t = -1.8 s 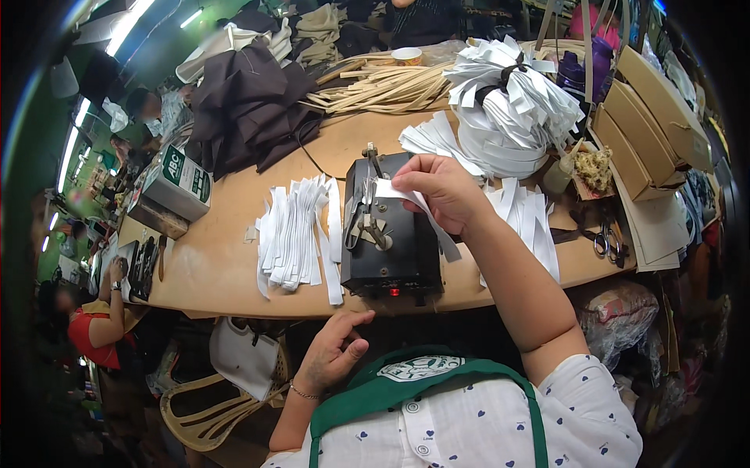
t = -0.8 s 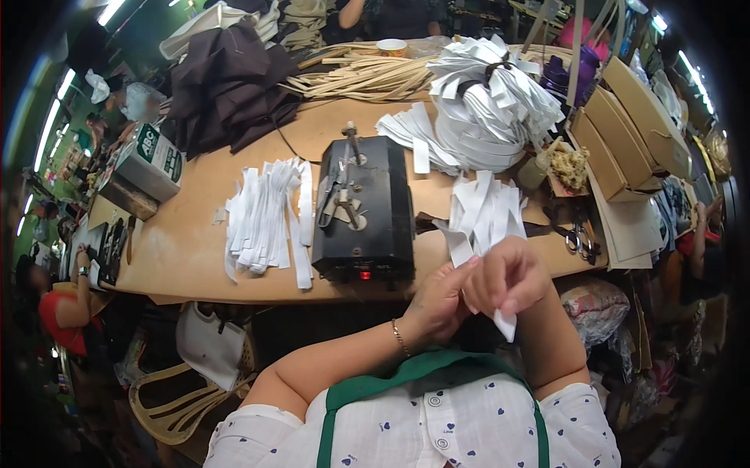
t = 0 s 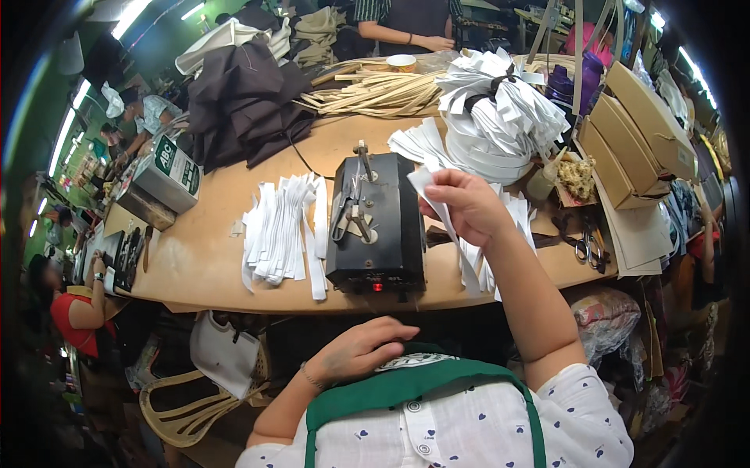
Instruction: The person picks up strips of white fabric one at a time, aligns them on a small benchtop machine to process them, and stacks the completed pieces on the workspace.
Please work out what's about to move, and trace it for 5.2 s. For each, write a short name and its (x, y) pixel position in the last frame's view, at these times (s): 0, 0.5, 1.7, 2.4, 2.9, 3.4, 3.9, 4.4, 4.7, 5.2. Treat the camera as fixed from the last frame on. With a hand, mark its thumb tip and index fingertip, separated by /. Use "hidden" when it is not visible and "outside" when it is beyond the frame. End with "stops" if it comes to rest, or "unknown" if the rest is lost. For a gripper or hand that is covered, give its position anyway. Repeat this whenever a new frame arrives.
white fabric strip: (451, 228) (409, 201) hidden hidden hidden hidden hidden hidden hidden hidden
white fabric strip: hidden hidden (320, 203) (260, 281) (386, 274) (415, 197) (404, 196) (434, 250) (515, 291) (500, 244)
left hand: (403, 348)/(414, 330) (307, 331)/(324, 314) (327, 215)/(318, 209) (267, 272)/(271, 268) (381, 324)/(376, 301) (325, 323)/(325, 299) (323, 328)/(328, 303) (415, 281)/(470, 308) (501, 267)/(506, 286) (502, 261)/(498, 272)
right hand: (431, 188)/(427, 185) (382, 173)/(387, 173) (527, 189)/(533, 186) (391, 308)/(388, 287) (394, 266)/(384, 266) (401, 168)/(400, 167) (383, 170)/(380, 169) (440, 228)/(434, 221) (539, 300)/(533, 292) (522, 241)/(519, 234)

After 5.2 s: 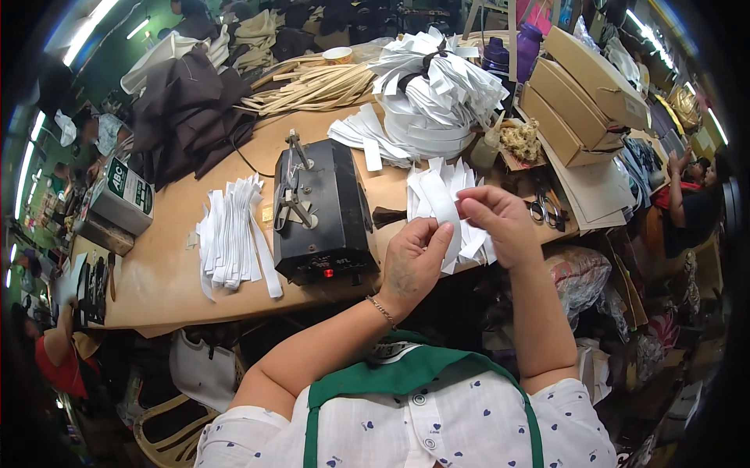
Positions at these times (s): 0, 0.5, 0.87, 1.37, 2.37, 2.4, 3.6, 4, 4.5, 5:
white fabric strip: (444, 211) (376, 188) (344, 177) (349, 178) hidden hidden hidden hidden hidden hidden
white fabric strip: hidden hidden hidden hidden (214, 298) (227, 300) (355, 181) (348, 182) (359, 178) (438, 256)
left hand: (449, 227)/(448, 239) (389, 337)/(397, 314) (257, 315)/(264, 302) (279, 289)/(267, 280) (215, 293)/(208, 289) (225, 312)/(218, 306) (296, 325)/(289, 299) (299, 324)/(293, 297) (302, 322)/(320, 301) (430, 226)/(444, 231)
right hand: (467, 204)/(463, 199) (370, 164)/(370, 160) (317, 157)/(320, 157) (320, 156)/(322, 156) (435, 210)/(436, 184) (407, 242)/(403, 207) (330, 153)/(330, 153) (319, 154)/(321, 154) (324, 148)/(326, 150) (454, 248)/(445, 239)

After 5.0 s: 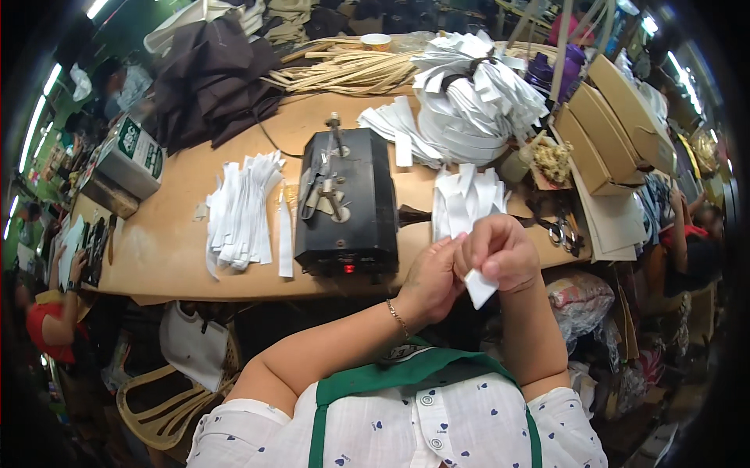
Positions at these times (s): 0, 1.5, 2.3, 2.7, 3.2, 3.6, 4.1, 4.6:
white fabric strip: (469, 269) (376, 179) hidden hidden hidden hidden hidden hidden
white fabric strip: (285, 235) (285, 235) (268, 234) (298, 322) (394, 189) (392, 173) (386, 176) (401, 176)
left hand: (461, 236)/(474, 243) (282, 304)/(286, 298) (257, 262)/(253, 268) (285, 326)/(283, 320) (306, 327)/(291, 276) (303, 329)/(292, 290) (305, 330)/(292, 294) (345, 336)/(375, 317)
right hand: (492, 266)/(483, 256) (349, 147)/(348, 148) (509, 172)/(521, 161) (303, 346)/(286, 309) (378, 170)/(371, 173) (363, 149)/(364, 151) (344, 147)/(351, 147) (362, 143)/(368, 144)

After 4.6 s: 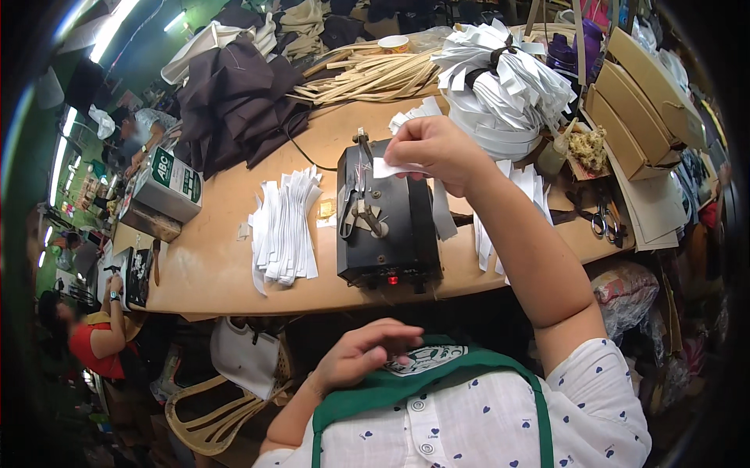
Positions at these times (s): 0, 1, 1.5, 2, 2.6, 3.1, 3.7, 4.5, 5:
white fabric strip: (434, 185) (501, 249) (414, 184) (405, 184) (548, 210) hidden hidden hidden hidden
white fabric strip: hidden hidden hidden hidden hidden hidden (285, 254) (421, 263) (417, 189)
left hand: (387, 349)/(417, 328) (502, 283)/(500, 277) (350, 350)/(366, 341) (331, 344)/(348, 332) (277, 291)/(293, 282) (321, 222)/(305, 227) (281, 241)/(287, 250) (400, 333)/(401, 317) (367, 347)/(365, 327)
right hand: (390, 157)/(396, 157) (499, 213)/(495, 209) (384, 161)/(389, 157) (370, 161)/(377, 159) (545, 171)/(549, 170) (555, 189)/(560, 186) (497, 280)/(499, 274) (418, 226)/(404, 237) (386, 154)/(388, 152)

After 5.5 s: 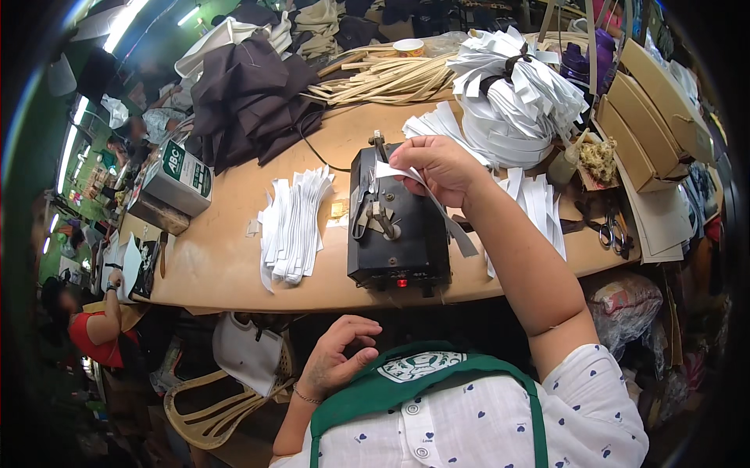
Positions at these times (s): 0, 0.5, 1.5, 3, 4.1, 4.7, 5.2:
white fabric strip: (431, 197) (506, 307) (441, 197) hidden hidden hidden hidden
white fabric strip: hidden hidden hidden hidden (291, 213) (361, 292) (473, 230)
left hand: (378, 352)/(379, 332) (485, 268)/(508, 273) (372, 349)/(394, 336) (311, 229)/(308, 229) (293, 210)/(287, 217) (359, 316)/(357, 308) (329, 291)/(339, 256)
right hand: (393, 159)/(396, 157) (519, 317)/(516, 302) (411, 159)/(417, 156) (552, 188)/(560, 179) (533, 262)/(542, 249) (406, 325)/(400, 296) (471, 219)/(464, 220)

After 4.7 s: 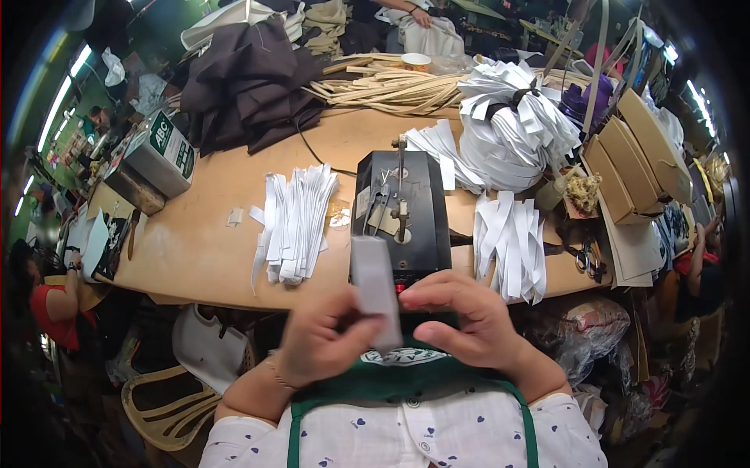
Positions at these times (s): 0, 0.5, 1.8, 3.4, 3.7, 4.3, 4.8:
white fabric strip: (376, 292) (482, 242) (439, 225) (491, 320) (494, 348) (476, 281) (422, 215)
left hand: (372, 317)/(371, 308) (341, 290)/(349, 254) (272, 250)/(287, 224) (442, 353)/(453, 313) (445, 324)/(472, 310) (467, 293)/(481, 284) (266, 285)/(259, 270)
right hand: (425, 327)/(420, 298) (482, 232)/(475, 233) (433, 211)/(429, 206) (560, 285)/(553, 277) (618, 323)/(597, 319) (486, 243)/(470, 243) (408, 187)/(411, 186)

